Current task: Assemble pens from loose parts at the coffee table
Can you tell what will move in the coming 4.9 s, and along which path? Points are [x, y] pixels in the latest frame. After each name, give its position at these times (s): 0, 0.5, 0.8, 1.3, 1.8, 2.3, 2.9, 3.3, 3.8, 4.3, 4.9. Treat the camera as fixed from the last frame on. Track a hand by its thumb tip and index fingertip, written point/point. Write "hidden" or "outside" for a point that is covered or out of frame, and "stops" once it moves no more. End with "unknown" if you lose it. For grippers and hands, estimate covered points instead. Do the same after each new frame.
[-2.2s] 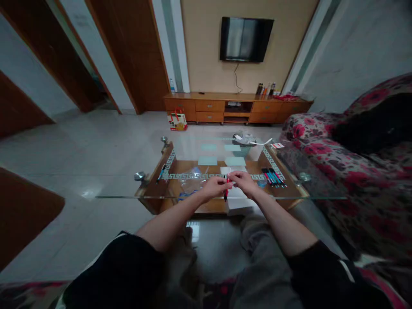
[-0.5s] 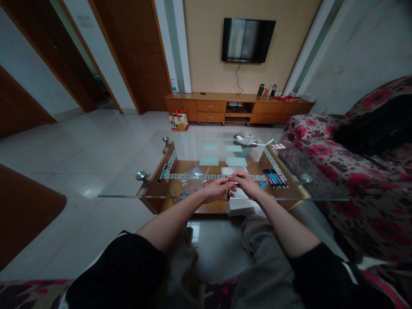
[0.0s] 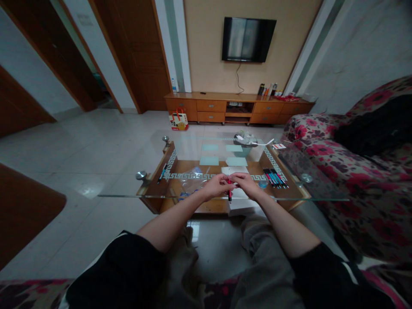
red pen barrel with refill: [230, 191] [228, 190] [227, 189] [221, 183] [220, 183] [220, 184] [220, 184] [222, 188] [223, 193] stops
left hand: [236, 187]/[231, 183] [235, 188]/[233, 176] [234, 186]/[234, 176] [226, 177]/[224, 173] [225, 177]/[223, 174] [224, 177]/[223, 174] [224, 178]/[223, 175] [228, 184]/[228, 181] [229, 191]/[231, 187] [229, 192]/[232, 188] [230, 192]/[231, 191]
right hand: [231, 178]/[229, 181] [229, 180]/[226, 182] [229, 177]/[229, 182] [238, 180]/[237, 180] [236, 184]/[234, 182] [236, 185]/[235, 185] [241, 178]/[240, 179] [237, 172]/[237, 171] [233, 174]/[233, 171] [233, 175]/[232, 172] [231, 177]/[230, 174]

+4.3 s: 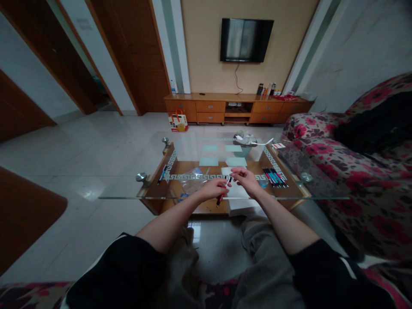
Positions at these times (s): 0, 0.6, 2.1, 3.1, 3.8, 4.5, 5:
red pen barrel with refill: [223, 193] [222, 194] [218, 185] [215, 186] [216, 186] [217, 182] [217, 182]
black pen grip section: [226, 179] [226, 179] [226, 179] [225, 179] [232, 171] stops
left hand: [229, 192]/[232, 188] [230, 192]/[231, 191] [224, 180]/[225, 179] [220, 181]/[221, 182] [221, 181]/[222, 183] [222, 184]/[224, 186] [222, 185]/[224, 187]
right hand: [233, 175]/[232, 172] [231, 177]/[230, 174] [239, 173]/[236, 172] [227, 176]/[226, 174] [235, 168]/[235, 167] stops

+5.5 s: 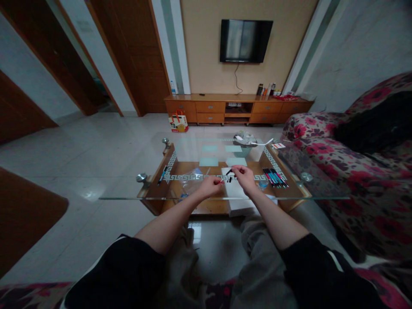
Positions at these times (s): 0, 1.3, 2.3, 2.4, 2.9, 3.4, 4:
black pen grip section: [229, 172] [224, 178] [223, 180] stops
right hand: [233, 168]/[232, 168] [226, 174]/[226, 174] [226, 177]/[227, 180] stops

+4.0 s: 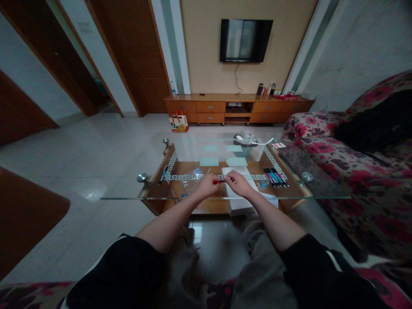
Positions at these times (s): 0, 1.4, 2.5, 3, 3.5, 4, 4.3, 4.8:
black pen grip section: [223, 181] [224, 175] stops
black pen cap: [231, 179] [231, 179] [231, 179] [231, 179] [231, 171] stops
right hand: [224, 179]/[226, 182] [239, 165]/[232, 168] [236, 173]/[233, 172] [234, 180]/[230, 177] [235, 169]/[234, 168] stops

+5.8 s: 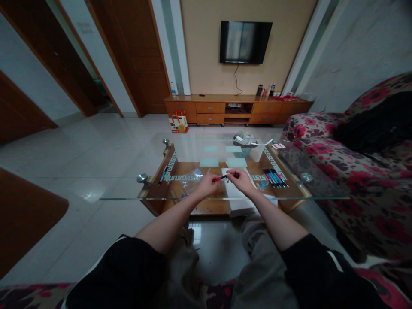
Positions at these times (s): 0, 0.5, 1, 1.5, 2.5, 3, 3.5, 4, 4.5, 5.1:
left hand: [218, 181]/[220, 184] [221, 182]/[224, 177] [219, 180]/[226, 172] [220, 180]/[224, 178] stops
right hand: [228, 175]/[227, 173] [226, 177]/[226, 175] [229, 171]/[227, 172] [232, 170]/[229, 171] [232, 170]/[229, 171] [230, 179]/[228, 177] [228, 185]/[225, 181] stops

